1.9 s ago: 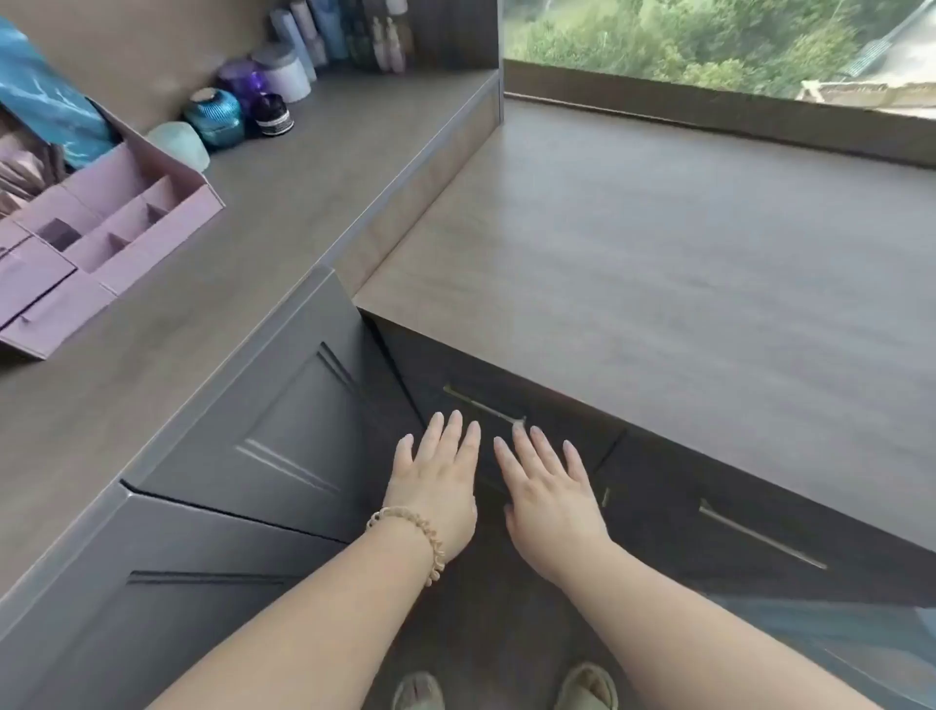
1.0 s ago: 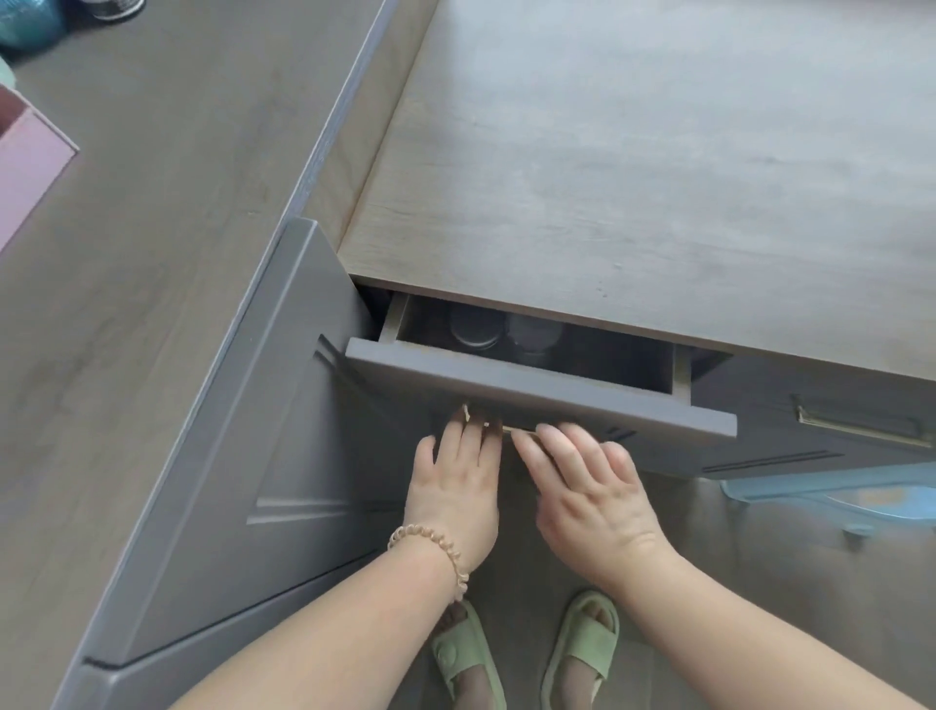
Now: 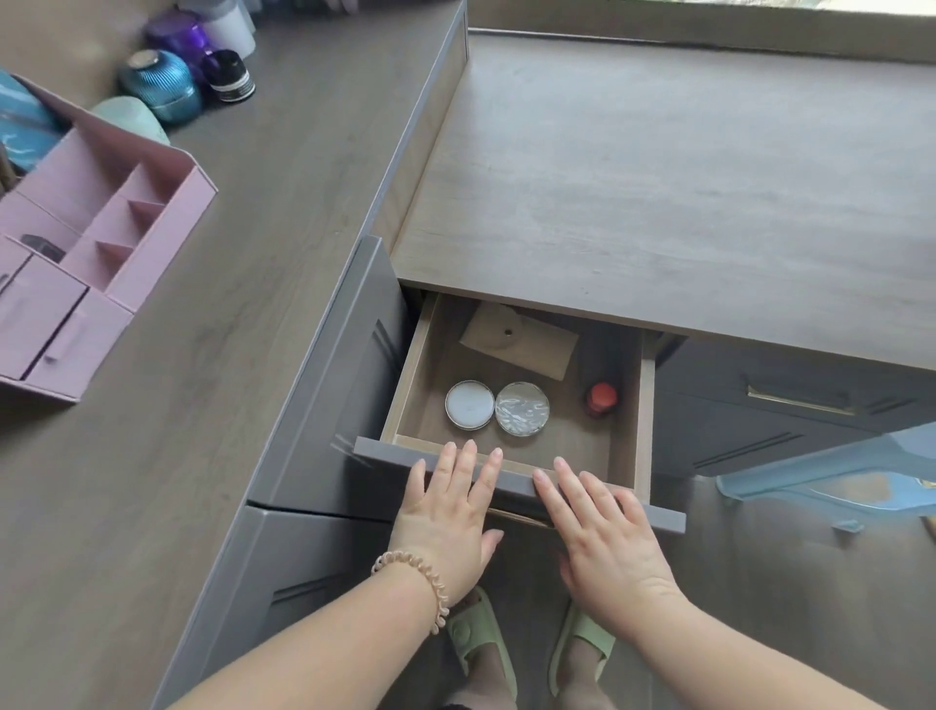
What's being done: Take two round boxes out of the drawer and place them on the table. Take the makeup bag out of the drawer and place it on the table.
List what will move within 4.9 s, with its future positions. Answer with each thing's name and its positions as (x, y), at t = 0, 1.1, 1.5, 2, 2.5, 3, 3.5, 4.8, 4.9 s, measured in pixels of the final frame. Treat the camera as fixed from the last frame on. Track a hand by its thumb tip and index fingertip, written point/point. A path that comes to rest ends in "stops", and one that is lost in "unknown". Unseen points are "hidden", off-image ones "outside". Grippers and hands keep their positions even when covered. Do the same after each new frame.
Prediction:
round silver compact: (469, 404) (472, 420) (490, 388) (888, 357) outside outside outside hidden hidden
round compact with clear marbled lid: (522, 408) (514, 431) (548, 405) outside outside outside outside hidden hidden
left hand: (505, 516)/(497, 440) (465, 419)/(472, 382) (500, 411)/(485, 346) (889, 407)/(863, 289) outside outside outside (503, 393)/(480, 356) (499, 397)/(472, 361)
right hand: (571, 569)/(549, 480) (521, 470)/(508, 410) (551, 444)/(545, 370) (918, 449)/outside outside outside outside (551, 393)/(532, 362) (536, 382)/(527, 350)

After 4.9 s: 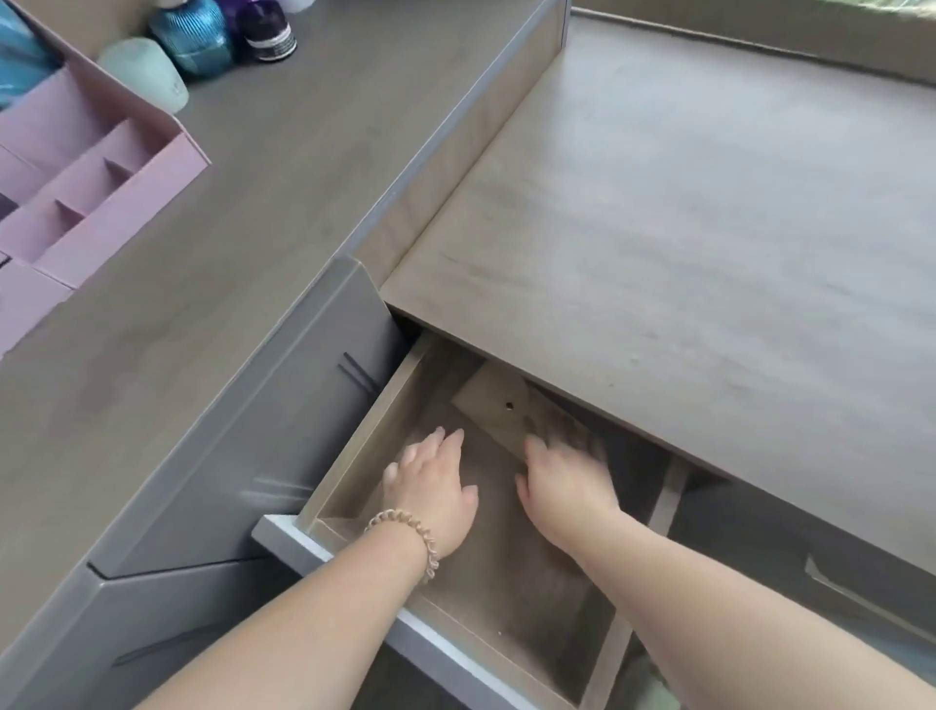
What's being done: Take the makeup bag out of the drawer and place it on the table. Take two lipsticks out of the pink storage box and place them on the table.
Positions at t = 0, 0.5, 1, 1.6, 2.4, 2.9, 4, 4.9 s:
beige makeup pouch: (519, 414) (488, 455) (504, 429) outside outside outside hidden hidden
left hand: (471, 474)/(456, 419) (476, 501)/(459, 447) (521, 460)/(459, 404) outside outside outside unknown
right hand: (521, 468)/(525, 423) (519, 505)/(511, 473) (542, 472)/(527, 424) outside outside outside unknown

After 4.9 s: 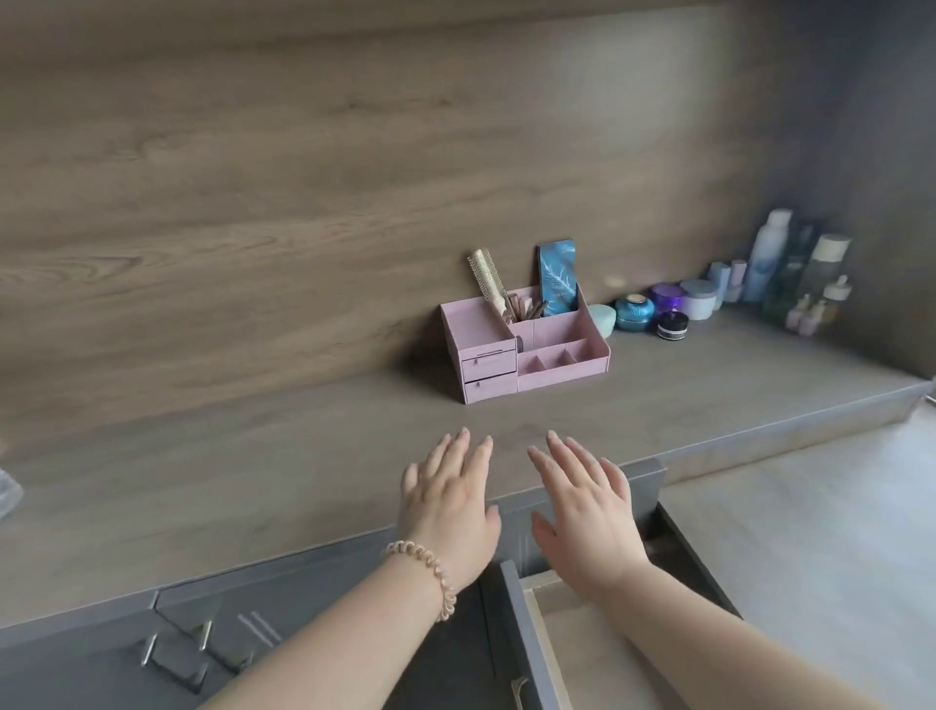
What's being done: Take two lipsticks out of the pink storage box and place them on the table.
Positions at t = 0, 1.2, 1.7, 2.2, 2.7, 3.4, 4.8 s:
small pink organizer drawer: (490, 386) (485, 389) (486, 392) (491, 402) (496, 412) (505, 419) (505, 419)
black lipstick with red bullet: hidden hidden hidden (464, 365) (464, 365) (482, 389) outside
black lipstick cap: hidden hidden hidden (466, 366) (466, 366) (482, 386) outside
pink lip gloss with white cap: hidden hidden hidden (482, 369) (482, 369) (499, 376) outside
left hand: (495, 492)/(488, 425) (450, 402)/(466, 350) (450, 397)/(464, 341) (448, 397)/(463, 337) (453, 395)/(464, 338) (500, 421)/(481, 402) outside
right hand: (536, 516)/(534, 451) (494, 407)/(488, 389) (496, 401)/(489, 393) (511, 429)/(499, 416) (509, 441)/(507, 435) (505, 406)/(503, 407) outside

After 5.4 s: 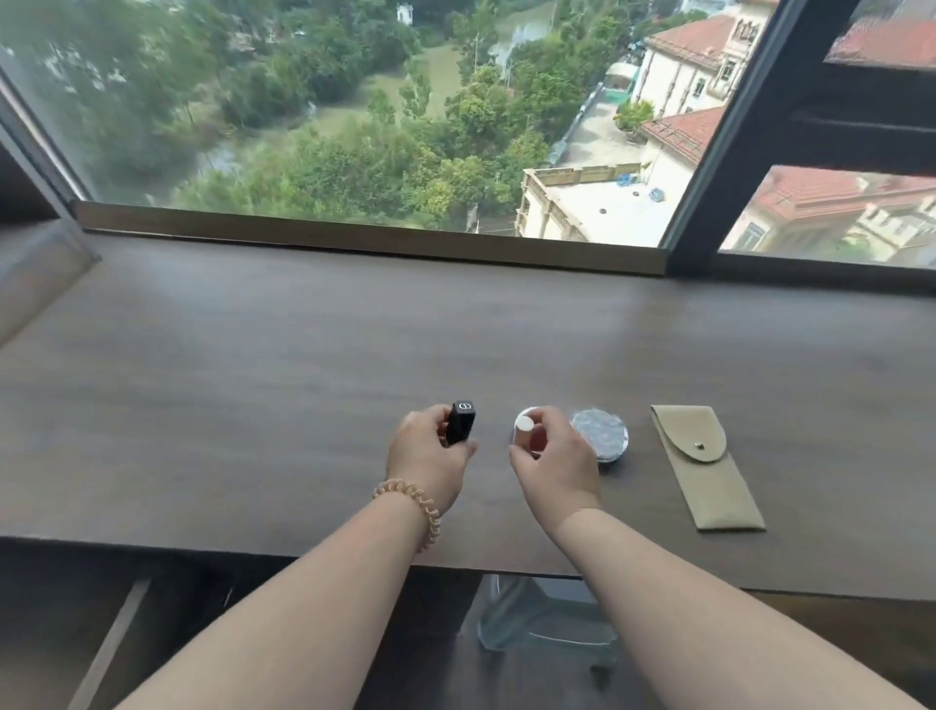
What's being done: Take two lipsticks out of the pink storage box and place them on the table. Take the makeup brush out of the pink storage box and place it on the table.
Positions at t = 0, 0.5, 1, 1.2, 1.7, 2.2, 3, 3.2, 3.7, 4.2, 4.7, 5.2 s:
black lipstick with red bullet: (459, 425) (469, 413) (477, 420) stops
pink lip gloss with white cap: (524, 433) (504, 414) (503, 417) stops
pair of thin brown makeup brushes: outside outside outside outside outside outside outside outside outside outside outside (152, 434)
left hand: (475, 438)/(467, 421) (475, 424)/(478, 408) (481, 432)/(472, 397) (472, 422)/(453, 379) outside outside outside outside outside outside outside (70, 418)/(65, 437)
right hand: (517, 445)/(518, 430) (501, 418)/(503, 404) (502, 419)/(510, 388) (480, 429)/(500, 366) (83, 450)/(71, 384) outside outside outside outside outside outside (183, 445)/(197, 449)

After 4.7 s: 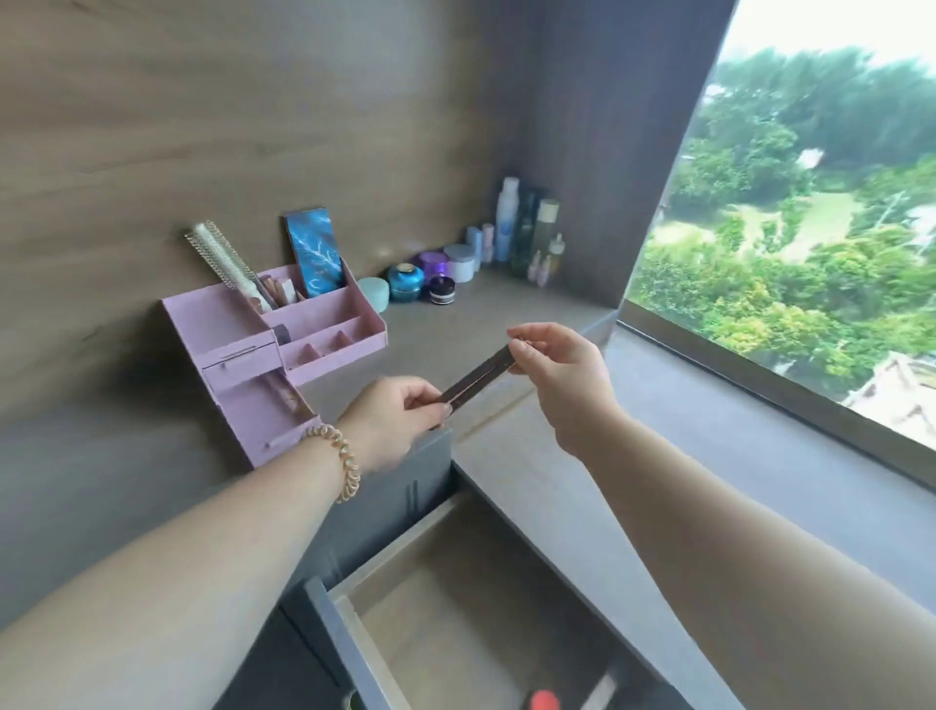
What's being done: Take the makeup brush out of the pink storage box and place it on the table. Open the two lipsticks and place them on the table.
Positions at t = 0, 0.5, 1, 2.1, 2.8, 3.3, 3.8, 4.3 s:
pair of thin brown makeup brushes: (475, 381) outside outside outside outside stops
left hand: (449, 407)/(448, 417) (924, 668)/(928, 693) unknown
right hand: (512, 345)/(507, 338) outside unknown

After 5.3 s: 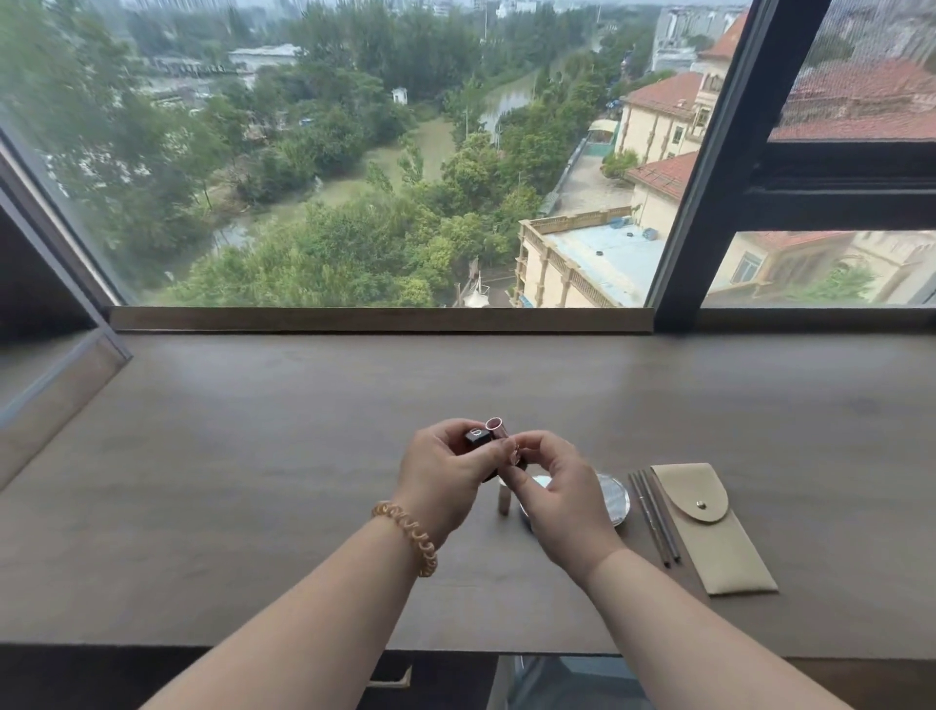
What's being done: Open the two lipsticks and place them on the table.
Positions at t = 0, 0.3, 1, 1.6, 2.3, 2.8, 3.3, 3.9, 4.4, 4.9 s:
black lipstick with red bullet: (503, 444) (489, 462) (477, 464) (483, 512) stops
black lipstick cap: (478, 439) (462, 446) (453, 453) (461, 511) (447, 508) (451, 515) stops
pink lip gloss with white cap: (505, 498) (505, 498) (505, 498) (505, 498) (505, 498) (505, 498) (530, 458) (553, 427) (556, 434) (553, 435)
left hand: (511, 447)/(507, 444) (491, 447)/(485, 448) (482, 458)/(478, 456) (490, 523)/(482, 512) (469, 515)/(460, 489) (471, 510)/(454, 467) (492, 463)/(482, 427) (571, 426)/(557, 456) stops
right hand: (496, 458)/(499, 446) (490, 464)/(470, 465) (468, 485)/(477, 443) (466, 531)/(480, 525) (469, 524)/(486, 518) (508, 488)/(513, 483) (534, 451)/(530, 456) (572, 380)/(547, 429) (556, 444)/(569, 436) (566, 407)/(572, 453)

